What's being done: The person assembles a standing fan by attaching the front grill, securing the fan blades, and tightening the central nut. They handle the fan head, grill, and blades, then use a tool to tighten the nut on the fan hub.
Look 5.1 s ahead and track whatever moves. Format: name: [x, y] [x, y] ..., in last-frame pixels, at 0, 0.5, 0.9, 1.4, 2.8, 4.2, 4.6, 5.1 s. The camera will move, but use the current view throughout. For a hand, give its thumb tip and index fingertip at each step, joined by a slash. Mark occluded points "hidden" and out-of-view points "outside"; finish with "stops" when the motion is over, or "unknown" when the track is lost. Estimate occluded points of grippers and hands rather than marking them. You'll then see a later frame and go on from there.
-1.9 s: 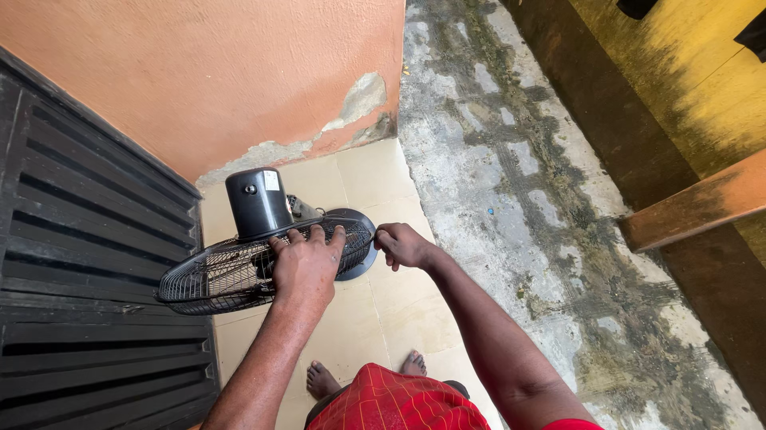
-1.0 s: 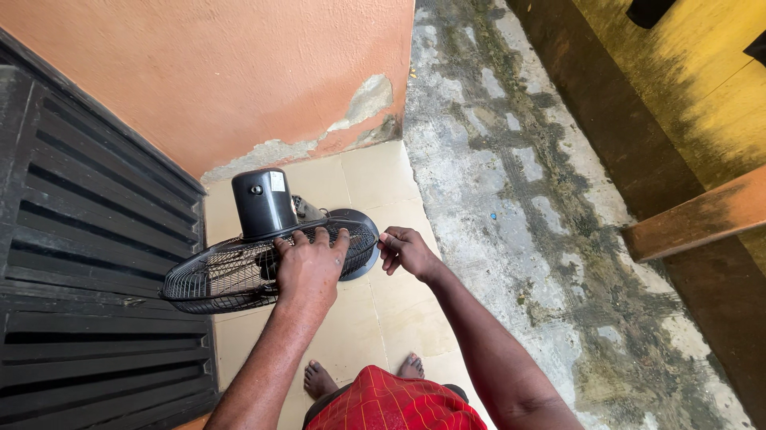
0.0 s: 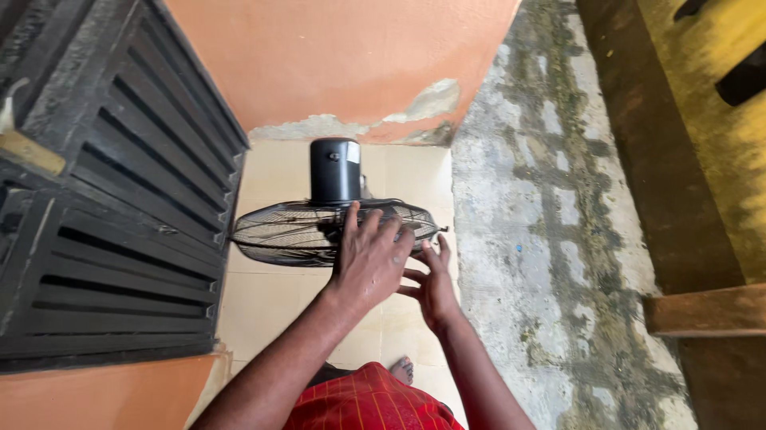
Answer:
black fan head with motor, rear grill and blades: [335, 209] [349, 207] [362, 211] [369, 214] [349, 201] [353, 112] [357, 90] [371, 84]
round black wire front grill: [335, 248] [354, 252] [369, 255] [378, 258] [364, 242] [374, 157] [390, 124] [415, 123]
left hand: [400, 250]/[406, 230] [253, 246]/[244, 229] [279, 260]/[279, 248] [299, 264]/[293, 255] [324, 273]/[321, 214] [345, 138]/[351, 60] [374, 93]/[376, 18] [402, 78]/[398, 8]
right hand: [426, 242]/[439, 235] [449, 244]/[478, 238] [406, 241]/[469, 244] [405, 238]/[478, 240] [402, 220]/[462, 223] [342, 237]/[344, 239] [331, 214]/[330, 216] [351, 185]/[348, 177]

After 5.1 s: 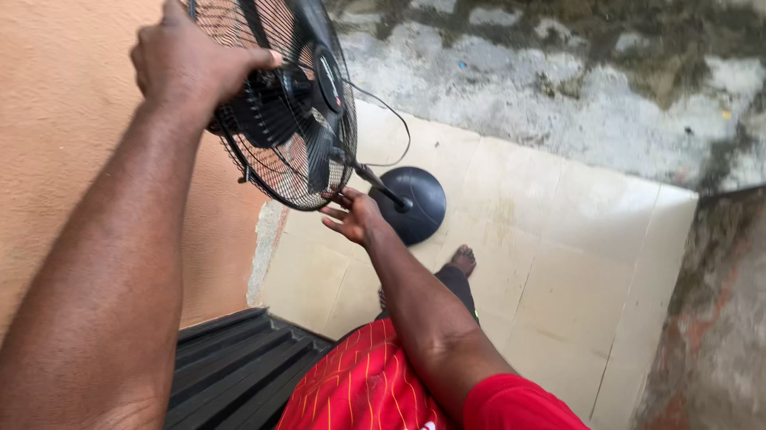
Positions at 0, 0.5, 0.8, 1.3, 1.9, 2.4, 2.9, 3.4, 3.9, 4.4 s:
black fan head with motor, rear grill and blades: [261, 105] [263, 97] [265, 100] [263, 90] [267, 85] [281, 81] [302, 78] [319, 87] [340, 119] [358, 138]
round black wire front grill: [323, 84] [321, 81] [324, 83] [330, 82] [333, 81] [339, 74] [339, 70] [355, 56] [380, 102] [400, 91]
left hand: [274, 61]/[180, 15] [256, 55]/[169, 20] [258, 50]/[174, 21] [255, 39]/[180, 12] [256, 31]/[180, 2] [265, 23]/outside [283, 29]/outside [319, 45]/outside [359, 81]/outside [389, 96]/outside
right hand: [346, 192]/[336, 191] [343, 191]/[338, 194] [345, 193]/[337, 191] [345, 199]/[342, 202] [341, 205]/[346, 210] [341, 204]/[346, 212] [334, 217]/[346, 206] [404, 100]/[393, 121] [405, 112]/[366, 123] [411, 107]/[372, 106]

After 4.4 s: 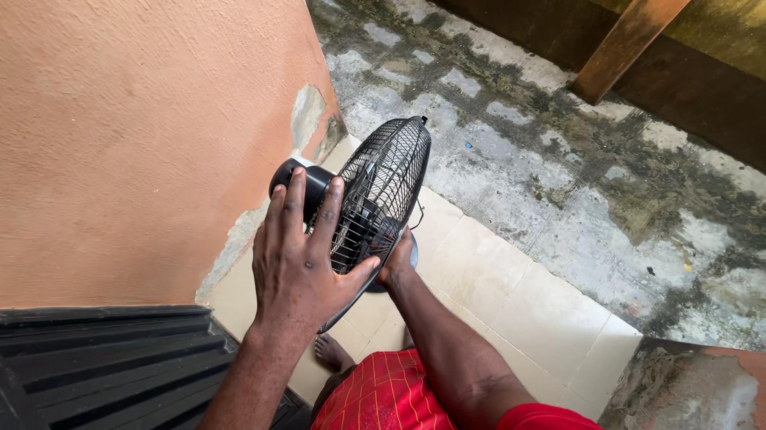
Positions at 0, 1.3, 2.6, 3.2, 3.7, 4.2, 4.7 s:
black fan head with motor, rear grill and blades: [347, 215] [402, 227] [404, 254] [429, 249] stops
round black wire front grill: [389, 227] [457, 236] [463, 291] [491, 314] [589, 338] [643, 339] [599, 326]
left hand: [370, 263]/[338, 179] [455, 323]/[450, 254] [474, 422]/[480, 387] outside outside/[540, 382] [568, 390]/[552, 349] [573, 356]/[555, 323]
right hand: [400, 220]/[364, 209] [429, 218]/[398, 207] [467, 259]/[436, 237] [521, 276]/[482, 253] [667, 329]/[620, 292] outside/[722, 293] [730, 365]/[719, 359]

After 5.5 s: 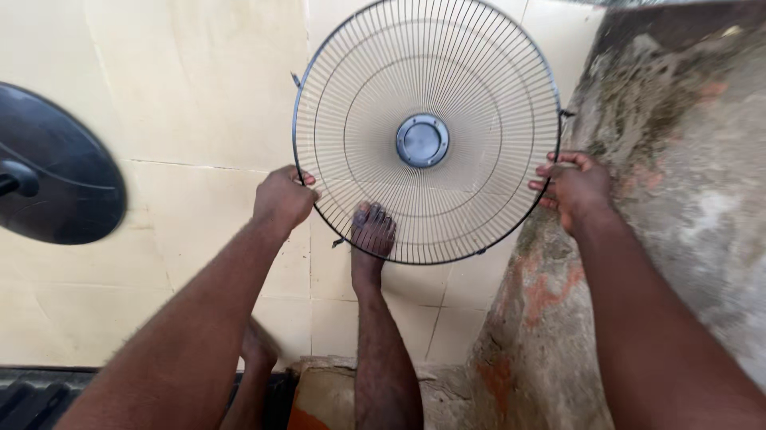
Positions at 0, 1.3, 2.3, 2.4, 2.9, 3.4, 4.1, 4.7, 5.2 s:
round black wire front grill: [423, 140] [436, 115] [436, 115] [436, 115] [436, 115] [436, 115] [436, 115] [436, 115] [437, 95]
small black grill clip: hidden hidden outside outside [222, 26] [411, 96] [443, 77] hidden hidden
left hand: [318, 192]/[307, 186] [253, 106]/[248, 88] outside outside [214, 33]/[213, 29] [401, 102]/[400, 98] [430, 95]/[428, 72] [447, 87]/[452, 83] [436, 84]/[449, 72]
right hand: [546, 170]/[552, 159] [428, 155]/[430, 143] [268, 146]/[275, 147] [266, 149]/[274, 149] [281, 147]/[285, 145] [390, 213]/[389, 208] [412, 243]/[409, 237] [423, 208]/[430, 204] [429, 189]/[436, 190]

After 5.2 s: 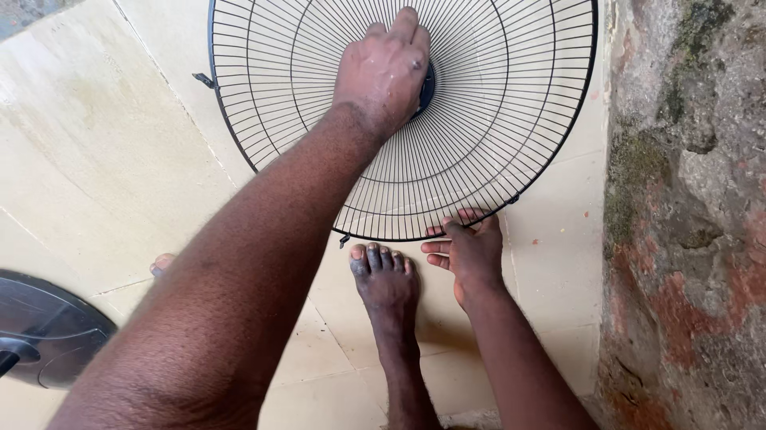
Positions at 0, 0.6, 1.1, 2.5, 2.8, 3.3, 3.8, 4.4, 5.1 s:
left hand: [393, 71]/[403, 43] [379, 137]/[367, 101] outside unknown
right hand: [448, 219]/[459, 215] [437, 246]/[448, 247] outside unknown

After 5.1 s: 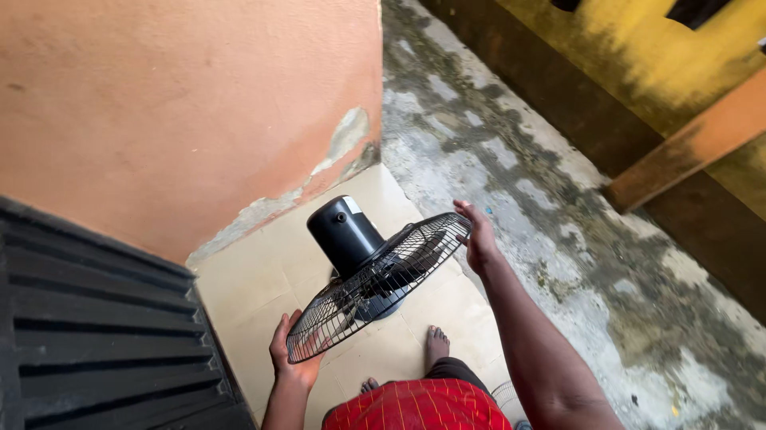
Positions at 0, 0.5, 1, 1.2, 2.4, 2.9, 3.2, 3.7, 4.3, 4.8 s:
black fan head with motor, rear grill and blades: [371, 270] [354, 282] [316, 251] [289, 268] [347, 303] [367, 305] [385, 301] [400, 302] [400, 304] [405, 311]
left hand: [284, 319]/[302, 313] [263, 337]/[293, 322] [200, 345]/[251, 320] [158, 373]/[221, 342] [204, 395]/[230, 358] [254, 375]/[268, 360] [281, 392]/[293, 351] [303, 379]/[313, 340] [306, 361]/[311, 344] [314, 360]/[313, 350]
right hand: [467, 207]/[453, 206] [452, 226]/[434, 226] [466, 177]/[426, 191] [458, 187]/[421, 197] [494, 250]/[460, 259] [517, 270]/[496, 258] [528, 303]/[529, 295] [415, 334]/[436, 349] [415, 335]/[434, 316] [421, 344]/[440, 338]

